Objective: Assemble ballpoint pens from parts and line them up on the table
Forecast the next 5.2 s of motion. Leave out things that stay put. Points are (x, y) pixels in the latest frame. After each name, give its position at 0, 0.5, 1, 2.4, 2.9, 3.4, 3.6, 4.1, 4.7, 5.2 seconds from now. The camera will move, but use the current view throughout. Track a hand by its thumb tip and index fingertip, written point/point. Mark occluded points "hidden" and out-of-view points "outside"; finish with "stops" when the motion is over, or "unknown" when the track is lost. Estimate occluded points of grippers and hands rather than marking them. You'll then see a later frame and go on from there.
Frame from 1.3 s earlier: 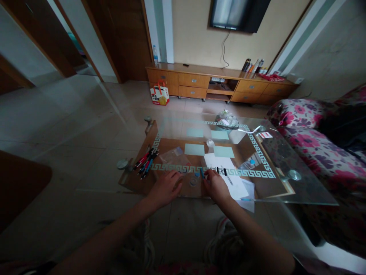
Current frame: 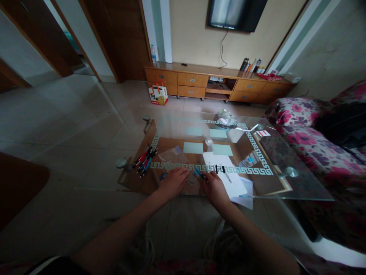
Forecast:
blue and black pen barrel: (201, 176) (197, 176) (196, 176) (194, 178) (193, 179) (188, 182) stops
thin white ink refill: hidden hidden hidden hidden hidden hidden hidden hidden (214, 178) (204, 176)
left hand: (186, 179)/(191, 173) (183, 178)/(187, 179) (189, 171)/(186, 169) (190, 174)/(194, 173) (193, 182)/(194, 178) (190, 183)/(190, 183) stops
right hand: (206, 181)/(200, 176) (197, 181)/(197, 178) (198, 180)/(198, 179) (197, 184)/(195, 182) (195, 184)/(193, 182) (213, 178)/(210, 175) (214, 179)/(212, 177) (214, 180)/(211, 178) (215, 183)/(213, 180) (203, 174)/(202, 176)

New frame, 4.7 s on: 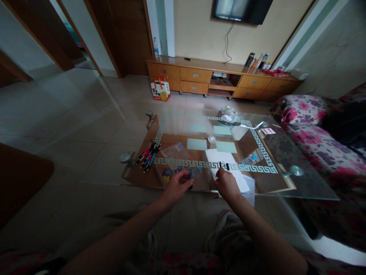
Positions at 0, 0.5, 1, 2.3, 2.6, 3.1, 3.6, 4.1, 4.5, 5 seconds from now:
blue and black pen barrel: (192, 177) (192, 178) (195, 181) (198, 187) (199, 187) (199, 187) (198, 189) (197, 190) (195, 186) (194, 185)
thin white ink refill: (218, 174) (210, 172) (210, 170) (204, 176) (204, 176) (204, 176) (203, 176) (201, 176) (198, 175) (197, 174)
left hand: (196, 180)/(194, 178) (196, 180)/(195, 178) (197, 185)/(198, 182) (202, 191)/(201, 189) (203, 192)/(201, 190) (203, 192)/(201, 191) (202, 194)/(200, 188) (199, 196)/(201, 178) (199, 191)/(199, 177) (199, 190)/(198, 178)
right hand: (220, 180)/(217, 177) (209, 170)/(208, 173) (214, 168)/(211, 170) (206, 174)/(205, 177) (205, 174)/(205, 178) (205, 174)/(204, 176) (203, 177)/(203, 179) (199, 180)/(199, 182) (207, 174)/(205, 176) (217, 173)/(217, 162)

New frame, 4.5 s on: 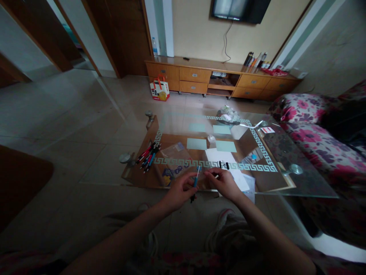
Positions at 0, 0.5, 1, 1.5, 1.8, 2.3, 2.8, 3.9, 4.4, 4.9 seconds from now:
right hand: (207, 173)/(205, 175) (217, 172)/(216, 161) (215, 173)/(215, 161) (214, 169)/(212, 162) (210, 167)/(210, 165) (208, 170)/(209, 167) (207, 172)/(207, 169) (203, 178)/(202, 173) (202, 179)/(200, 172) (226, 171)/(222, 158)

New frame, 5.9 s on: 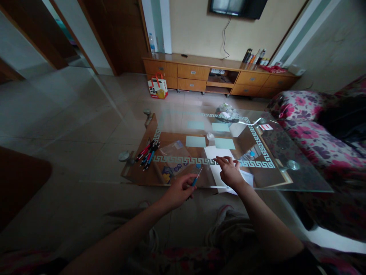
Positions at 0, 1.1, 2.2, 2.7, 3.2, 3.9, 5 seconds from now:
black pen grip tube: hidden hidden (219, 163) (208, 165) (207, 167) (204, 172) (198, 179)
left hand: (196, 189)/(199, 177) (196, 189)/(199, 178) (196, 189)/(199, 178) (194, 184)/(197, 176) stops
right hand: (226, 171)/(215, 159) (227, 170)/(216, 160) (221, 168)/(215, 157) (211, 166)/(209, 163) (209, 168)/(208, 162) (207, 172)/(206, 164) (200, 180)/(199, 174)

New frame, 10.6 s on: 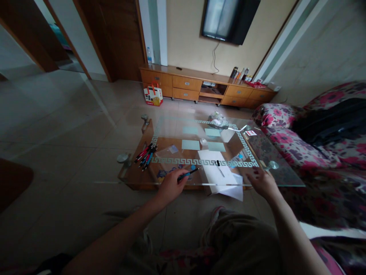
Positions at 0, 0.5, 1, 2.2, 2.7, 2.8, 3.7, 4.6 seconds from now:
short black pen tip cap: (218, 163) (218, 163) (218, 161) (203, 160) (203, 161) (204, 162) (203, 162) (200, 168)
right hand: (249, 175)/(253, 169) (221, 167)/(219, 158) (221, 164)/(218, 160) (206, 162)/(208, 162) (207, 164)/(212, 167) (207, 164)/(213, 168) (207, 162)/(208, 160) (200, 170)/(200, 166)

